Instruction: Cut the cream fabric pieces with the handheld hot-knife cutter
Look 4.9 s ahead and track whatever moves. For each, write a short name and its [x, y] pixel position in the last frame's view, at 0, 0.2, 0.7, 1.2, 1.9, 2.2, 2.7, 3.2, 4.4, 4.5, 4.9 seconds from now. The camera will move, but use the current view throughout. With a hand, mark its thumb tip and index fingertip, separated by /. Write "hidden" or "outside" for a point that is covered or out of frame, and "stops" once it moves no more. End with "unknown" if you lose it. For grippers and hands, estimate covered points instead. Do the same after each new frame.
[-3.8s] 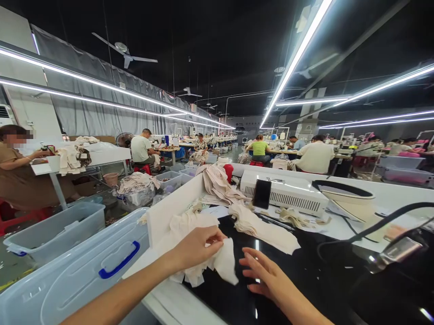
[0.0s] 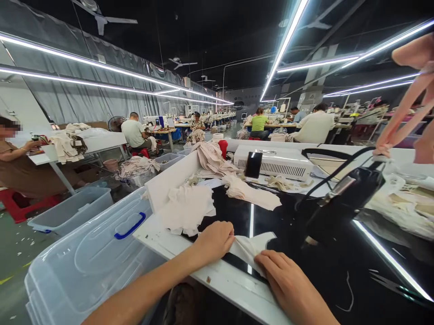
cream fabric piece: [248, 247] [246, 246] [242, 251] [236, 242] [236, 241] [236, 240] [234, 238] stops
black handheld hot-knife cutter: [344, 203] [344, 203] [344, 203] [349, 215] [357, 233] [349, 233] [350, 233] [351, 232] [349, 232] [347, 231] [337, 226]
left hand: [232, 239]/[232, 241] [234, 238]/[234, 234] [226, 230]/[236, 234] [252, 262]/[259, 256] [273, 280]/[268, 281] [272, 274]/[271, 280] [272, 271]/[269, 273] [267, 269]/[272, 276] [272, 282]/[267, 271] [272, 280]/[267, 270] [267, 280]/[266, 268]
right hand: [268, 265]/[254, 261] [268, 265]/[254, 261] [282, 269]/[265, 259] unknown

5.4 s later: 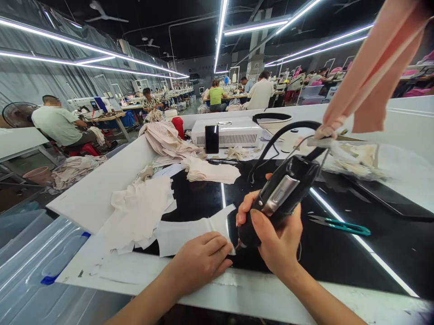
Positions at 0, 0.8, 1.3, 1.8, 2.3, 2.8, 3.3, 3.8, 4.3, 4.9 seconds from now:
cream fabric piece: [196, 230] [196, 230] [195, 230] [194, 238] [186, 238] [187, 238] [187, 238] [188, 238] [185, 239] [188, 242]
black handheld hot-knife cutter: [279, 198] [278, 197] [272, 197] [297, 175] [286, 174] [281, 175] [279, 175] [284, 180] [285, 181] [289, 180]
left hand: [234, 261]/[234, 248] [233, 259]/[234, 248] [233, 258]/[234, 249] [230, 276]/[236, 266] [242, 243]/[243, 233] [242, 243]/[242, 234] [242, 242]/[242, 233] [243, 242]/[242, 234] [233, 246]/[236, 241] [232, 248]/[234, 244]
right hand: [247, 207]/[265, 202] [245, 206]/[265, 205] [241, 206]/[260, 205] [267, 182]/[282, 181] [259, 181]/[273, 181] [254, 183]/[266, 183] [252, 182]/[265, 183] [255, 186]/[270, 182] [254, 189]/[270, 185] [259, 188]/[272, 172]

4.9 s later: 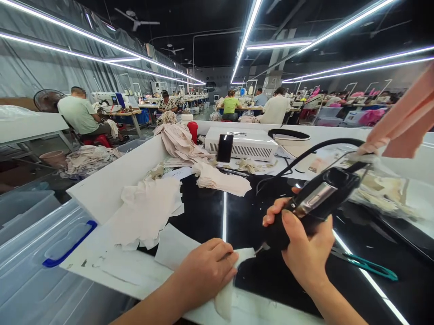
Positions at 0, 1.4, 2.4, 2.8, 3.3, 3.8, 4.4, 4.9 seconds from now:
cream fabric piece: [191, 249] [191, 248] [193, 247] [192, 248] [198, 236] [197, 235] [200, 237] [200, 238]
black handheld hot-knife cutter: [313, 203] [307, 197] [316, 207] [313, 209] [318, 217] [314, 220] [314, 221] [307, 204]
left hand: [237, 264]/[239, 259] [239, 265]/[238, 265] [236, 264]/[239, 258] [225, 263]/[235, 255] [213, 249]/[234, 246] [216, 247]/[229, 252] [236, 292]/[241, 256] [239, 295]/[241, 256]
right hand: [278, 206]/[293, 192] [273, 201]/[289, 190] [276, 209]/[292, 195] [275, 213]/[292, 203] [275, 217]/[293, 216] [273, 219]/[291, 221] [271, 222]/[290, 220] [271, 205]/[286, 208]

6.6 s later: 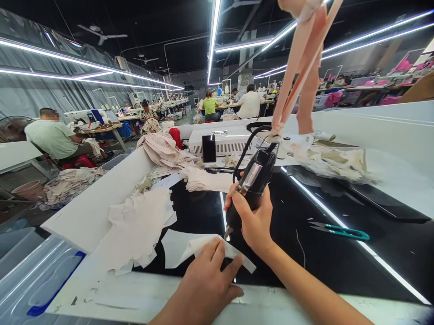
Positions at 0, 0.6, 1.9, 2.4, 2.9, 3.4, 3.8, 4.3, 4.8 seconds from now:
cream fabric piece: [198, 243] [198, 243] [226, 271] [228, 279] [218, 244] [219, 240] [233, 264] [231, 263] [229, 262]
black handheld hot-knife cutter: [253, 182] [246, 185] [292, 194] [283, 192] [289, 201] [294, 203] [293, 207] [284, 197] [279, 194]
left hand: [241, 295]/[241, 255] [243, 293]/[240, 255] [216, 250]/[221, 257] [223, 257]/[234, 263] [249, 273]/[256, 273] [239, 268]/[247, 260] [234, 270]/[246, 264] stops
right hand: [229, 190]/[240, 191] [225, 191]/[237, 192] [262, 200]/[274, 197] [253, 201]/[268, 200] [257, 211]/[273, 201] [259, 212]/[275, 203] [257, 216]/[273, 208] [250, 206]/[264, 198] [249, 204]/[259, 191]

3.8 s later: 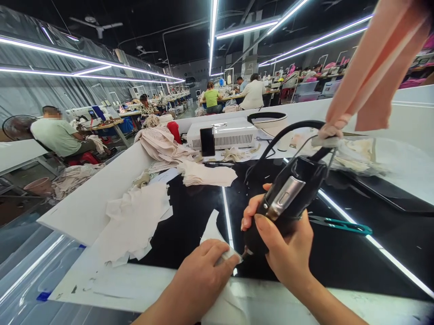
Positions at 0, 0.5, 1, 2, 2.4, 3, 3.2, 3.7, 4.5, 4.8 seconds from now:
cream fabric piece: [227, 257] [225, 256] [224, 255] [230, 275] [229, 275] [232, 274] [231, 276] [224, 278] [221, 282] [221, 281]
black handheld hot-knife cutter: [285, 201] [277, 191] [272, 187] [269, 195] [260, 189] [253, 188] [256, 190] [262, 189] [250, 193] [249, 193]
left hand: [228, 263]/[240, 257] [226, 263]/[240, 260] [227, 264]/[241, 259] [226, 278]/[231, 259] [227, 273]/[232, 259] [229, 280]/[232, 260] [227, 278]/[228, 258] [222, 260]/[225, 257] [217, 265]/[221, 260] [218, 262]/[219, 255]
right hand: [249, 211]/[265, 202] [242, 200]/[256, 192] [241, 198]/[252, 185] [237, 206]/[250, 188] [232, 199]/[245, 187] [225, 198]/[238, 195] [228, 199]/[240, 195] [230, 200]/[243, 196] [221, 202]/[233, 199] [220, 204]/[233, 198]

